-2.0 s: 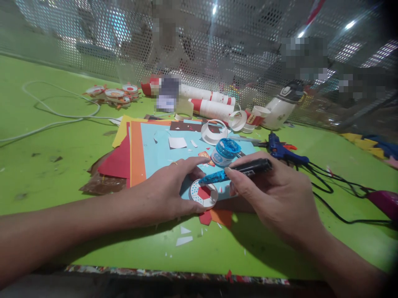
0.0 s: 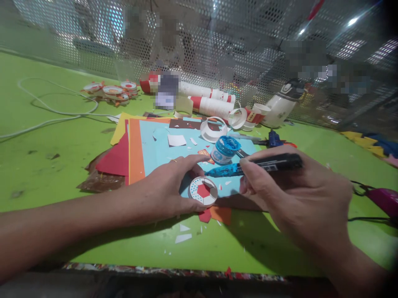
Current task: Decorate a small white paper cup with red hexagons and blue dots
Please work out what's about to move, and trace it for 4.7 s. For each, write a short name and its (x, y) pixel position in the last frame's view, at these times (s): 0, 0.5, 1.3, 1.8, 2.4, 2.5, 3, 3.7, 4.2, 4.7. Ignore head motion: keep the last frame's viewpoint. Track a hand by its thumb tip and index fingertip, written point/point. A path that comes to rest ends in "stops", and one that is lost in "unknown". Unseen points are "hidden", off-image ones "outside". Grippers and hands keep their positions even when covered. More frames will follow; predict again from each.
black marker with blue paint-covered tip: (252, 167) (240, 170) (238, 172) (256, 166) (241, 171) (239, 172) (236, 171) (234, 172) (242, 170) (235, 172)
right hand: (239, 165)/(245, 169) (232, 168)/(237, 174) (230, 168)/(237, 175) (243, 161)/(252, 171) (236, 166)/(237, 169) (234, 165)/(236, 171) (230, 165)/(232, 170) (223, 170)/(227, 173) (235, 164)/(240, 173) (227, 168)/(231, 172)

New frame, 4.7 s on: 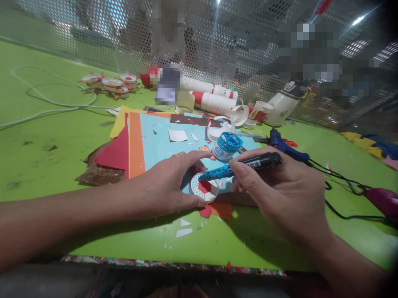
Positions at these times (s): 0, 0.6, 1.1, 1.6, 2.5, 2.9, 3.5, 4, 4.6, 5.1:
black marker with blue paint-covered tip: (239, 167) (237, 166) (258, 159) (299, 145) (259, 133) (271, 127) (289, 127) (248, 160) (240, 161) (238, 162)
right hand: (231, 163)/(235, 168) (227, 165)/(236, 171) (247, 151)/(250, 162) (299, 130)/(298, 135) (255, 126)/(256, 132) (272, 118)/(271, 125) (305, 104)/(298, 125) (252, 144)/(250, 159) (237, 151)/(240, 162) (237, 152)/(240, 161)

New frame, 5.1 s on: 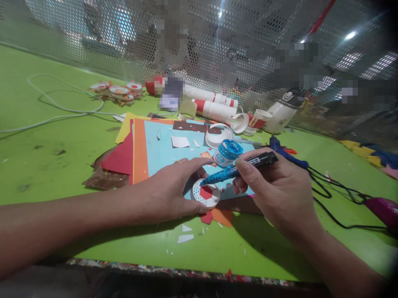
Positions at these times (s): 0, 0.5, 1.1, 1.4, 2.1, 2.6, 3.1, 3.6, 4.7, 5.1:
black marker with blue paint-covered tip: (239, 170) (263, 153) (288, 137) (276, 140) (286, 143) (281, 142) (279, 142) (303, 143) (239, 172) (239, 172)

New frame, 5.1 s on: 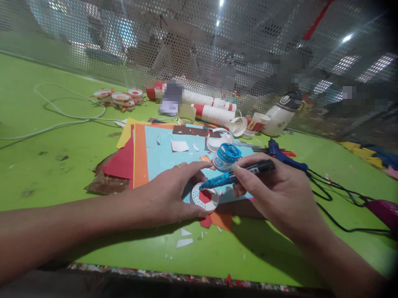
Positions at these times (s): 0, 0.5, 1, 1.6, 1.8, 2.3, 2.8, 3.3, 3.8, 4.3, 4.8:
black marker with blue paint-covered tip: (237, 175) (241, 174) (238, 176) (249, 170) (245, 173) (240, 176) (239, 175) (242, 174) (243, 176) (238, 177) (238, 177)
right hand: (234, 169)/(235, 173) (238, 166)/(239, 174) (234, 169)/(236, 175) (245, 162)/(247, 172) (241, 163)/(243, 173) (237, 167)/(238, 175) (235, 166)/(238, 176) (242, 163)/(244, 175) (239, 165)/(243, 177) (235, 168)/(238, 179) (233, 169)/(237, 178)

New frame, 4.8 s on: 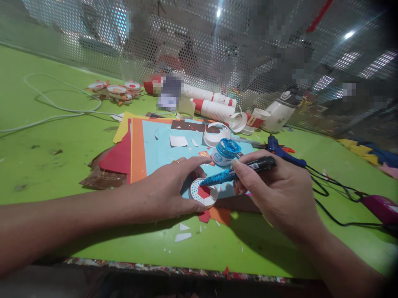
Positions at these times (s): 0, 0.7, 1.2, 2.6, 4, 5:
black marker with blue paint-covered tip: (238, 172) (249, 167) (240, 171) (238, 171) (261, 165) (240, 170)
left hand: (207, 207)/(213, 165) (208, 207)/(211, 160) (208, 208)/(211, 161) (209, 207)/(212, 163) (209, 209)/(209, 158) (209, 206)/(211, 159)
right hand: (233, 163)/(236, 172) (245, 156)/(247, 170) (236, 161)/(240, 174) (234, 162)/(238, 172) (258, 150)/(258, 163) (235, 159)/(239, 172)

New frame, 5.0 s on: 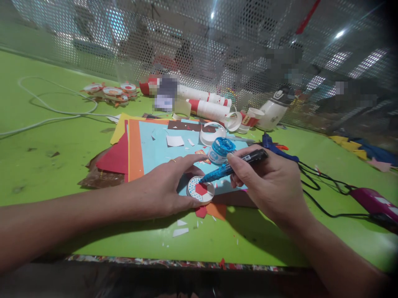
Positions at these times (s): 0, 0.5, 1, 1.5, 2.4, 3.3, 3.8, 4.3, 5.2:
black marker with blue paint-covered tip: (233, 166) (230, 165) (247, 157) (246, 155) (230, 164) (228, 165) (228, 166) (234, 165) (229, 167)
right hand: (228, 156)/(232, 168) (224, 154)/(230, 170) (251, 141)/(244, 151) (245, 153)/(240, 153) (224, 164)/(225, 166) (222, 165)/(224, 167) (221, 165)/(227, 167) (225, 162)/(232, 171) (219, 166)/(228, 171)

